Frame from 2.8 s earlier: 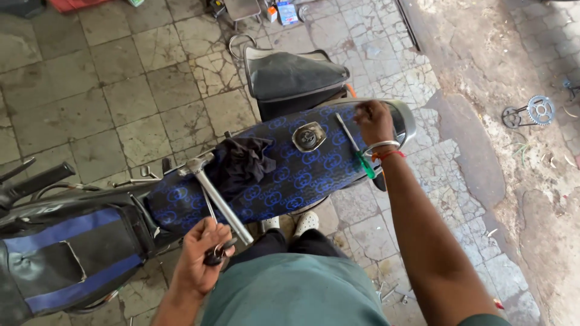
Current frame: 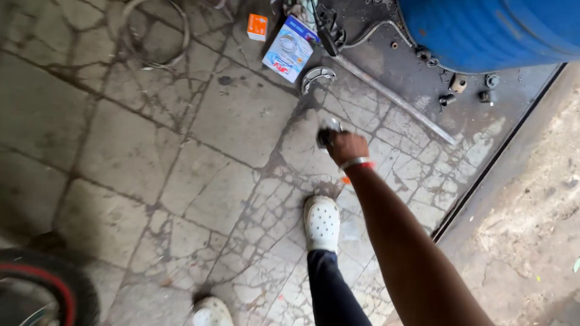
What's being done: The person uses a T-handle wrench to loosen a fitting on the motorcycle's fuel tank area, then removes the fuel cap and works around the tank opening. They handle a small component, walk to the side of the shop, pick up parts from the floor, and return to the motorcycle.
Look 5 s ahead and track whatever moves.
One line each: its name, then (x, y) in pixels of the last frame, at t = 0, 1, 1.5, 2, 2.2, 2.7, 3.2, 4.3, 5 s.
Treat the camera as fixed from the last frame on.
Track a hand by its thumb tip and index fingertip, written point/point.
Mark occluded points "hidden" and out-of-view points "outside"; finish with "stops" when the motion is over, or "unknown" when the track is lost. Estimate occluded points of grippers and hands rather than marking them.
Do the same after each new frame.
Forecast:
round metal fuel cap: (328, 135) (330, 84) (330, 84) (330, 84) (330, 84) (330, 84) (330, 84) (330, 84) hidden
right hand: (330, 142)/(334, 138) (340, 163)/(350, 165) (373, 209)/(364, 214) outside unknown

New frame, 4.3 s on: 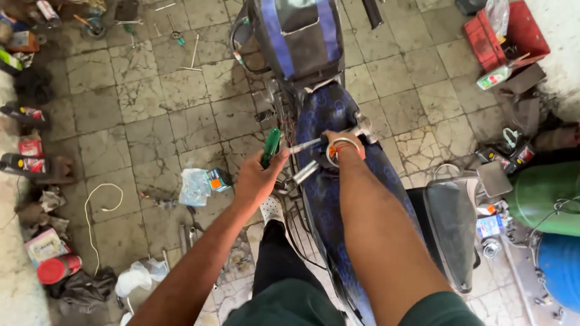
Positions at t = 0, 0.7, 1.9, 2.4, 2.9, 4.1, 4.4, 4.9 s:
green-handled screwdriver: (270, 150) (112, 81) outside (134, 13) outside stops
dark cloth rag: (328, 154) (343, 143) (140, 6) (153, 32) (151, 23) (141, 35) (138, 29) (136, 22)
thick chrome socket wrench with thin T-wrench: (331, 152) (334, 159) (154, 24) (165, 41) (160, 32) (155, 27) stops
long steel T-handle wrench: hidden hidden (163, 6) (163, 6) (163, 6) (163, 6) (159, 11) (152, 2)
darker steel T-handle wrench: (194, 53) (194, 53) (194, 53) (194, 53) (194, 53) (220, 60) (204, 56) (201, 52)
left hand: (285, 154)/(271, 173) (168, 118)/(171, 140) (121, 37)/(125, 52) (157, 52)/(157, 61) (156, 45)/(152, 51) (153, 67)/(152, 72) (150, 63)/(150, 69) (149, 60)/(149, 66)
right hand: (328, 119)/(346, 135) (338, 140)/(343, 142) (152, 25)/(157, 28) (162, 44)/(167, 44) (162, 34)/(170, 42) (221, 60)/(224, 58) (192, 58)/(193, 60) (201, 53)/(204, 52)

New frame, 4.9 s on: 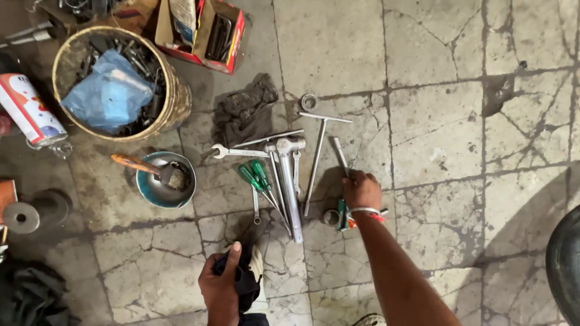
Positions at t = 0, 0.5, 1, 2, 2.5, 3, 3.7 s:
dark cloth rag: (243, 279) (245, 267) (305, 301) (288, 225) (288, 225) (288, 225) hidden
darker steel T-handle wrench: (348, 177) (306, 162) (306, 180) (306, 180) hidden hidden hidden
left hand: (236, 247)/(235, 263) (242, 244)/(241, 256) (227, 237)/(229, 235) (218, 271)/(221, 274) unknown
right hand: (347, 179)/(354, 175) (305, 169)/(308, 165) (305, 268)/(301, 250) (293, 204)/(307, 194) unknown

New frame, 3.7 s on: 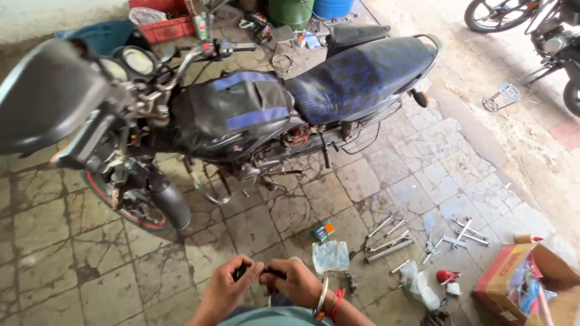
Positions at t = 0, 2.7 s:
black-headed key on a ring: (254, 271) (294, 159)
black motorcycle side box lid: (359, 34) (380, 24)
left hand: (257, 266)/(251, 275) (287, 156)/(284, 157)
right hand: (262, 280)/(266, 284) (422, 25)/(406, 38)

